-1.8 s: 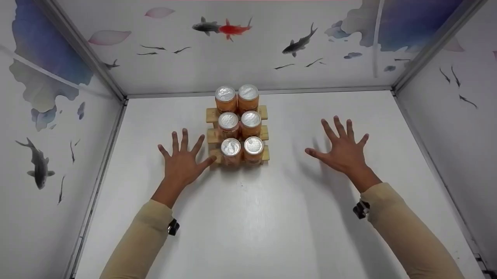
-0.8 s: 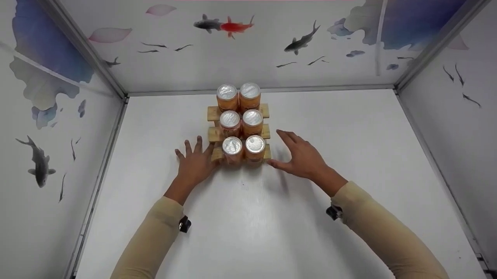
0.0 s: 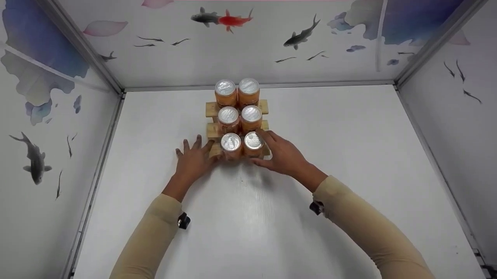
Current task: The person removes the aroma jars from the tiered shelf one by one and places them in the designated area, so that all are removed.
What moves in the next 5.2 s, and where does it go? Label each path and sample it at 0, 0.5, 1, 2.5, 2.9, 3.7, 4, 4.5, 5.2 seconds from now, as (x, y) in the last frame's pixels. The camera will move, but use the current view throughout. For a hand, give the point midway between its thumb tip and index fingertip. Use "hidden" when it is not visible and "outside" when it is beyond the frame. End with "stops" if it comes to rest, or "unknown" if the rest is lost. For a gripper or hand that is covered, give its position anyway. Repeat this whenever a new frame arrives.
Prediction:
orange aroma jar with silver lid: (253, 145) (254, 145) (258, 144) (289, 131) stops
right hand: (258, 146) (256, 144) (260, 144) (293, 130) (294, 128) (293, 128) (290, 126) (276, 130) (254, 148)

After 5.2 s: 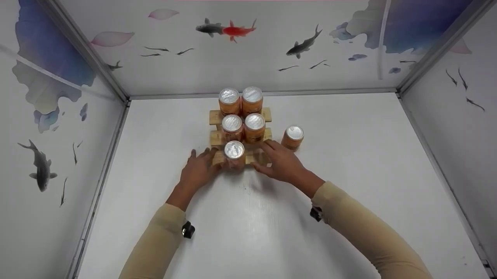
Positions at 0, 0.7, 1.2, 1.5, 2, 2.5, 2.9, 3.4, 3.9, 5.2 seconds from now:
pinkish-orange aroma jar with silver lid: (235, 154) (235, 154) (234, 154) (234, 154) (235, 155) (244, 153) (254, 154) (270, 153) (282, 151) (312, 145)
right hand: (257, 156) (241, 154) (238, 154) (236, 154) (236, 153) (246, 153) (256, 153) (272, 152) (284, 149) (314, 143)

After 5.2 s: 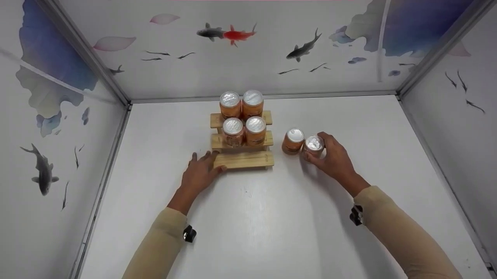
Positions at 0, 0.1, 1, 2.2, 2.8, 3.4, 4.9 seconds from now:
right hand: (315, 145) (316, 143) (317, 137) (295, 128) (271, 130) (259, 129) (265, 127)

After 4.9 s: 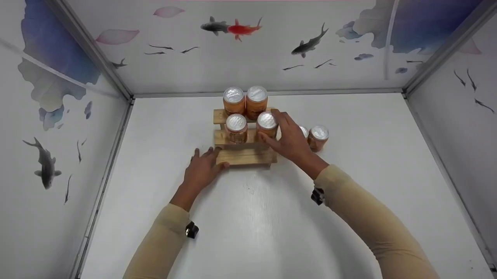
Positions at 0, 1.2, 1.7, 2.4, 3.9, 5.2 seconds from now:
orange aroma jar with silver lid: (266, 126) (304, 117) (320, 117) (338, 119) (339, 134) (337, 136)
right hand: (269, 124) (306, 114) (324, 114) (342, 115) (341, 130) (340, 132)

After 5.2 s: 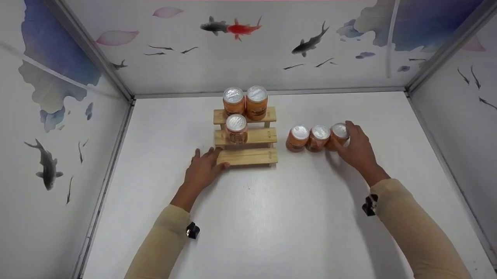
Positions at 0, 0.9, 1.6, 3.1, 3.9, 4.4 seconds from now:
right hand: (341, 132) (314, 116) (278, 122) (243, 128) (240, 127) (246, 129)

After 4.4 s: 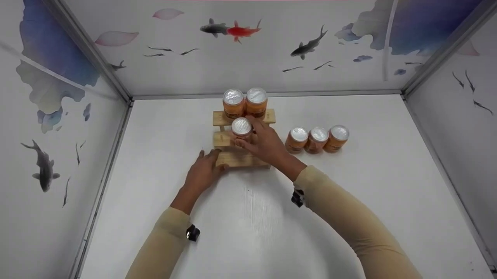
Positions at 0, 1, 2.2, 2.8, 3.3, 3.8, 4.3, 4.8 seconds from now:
pinkish-orange aroma jar with silver lid: (241, 131) (270, 136) (295, 153) (298, 157) stops
right hand: (245, 130) (273, 135) (298, 153) (300, 156) (301, 157) (300, 156) (303, 153) (298, 141)

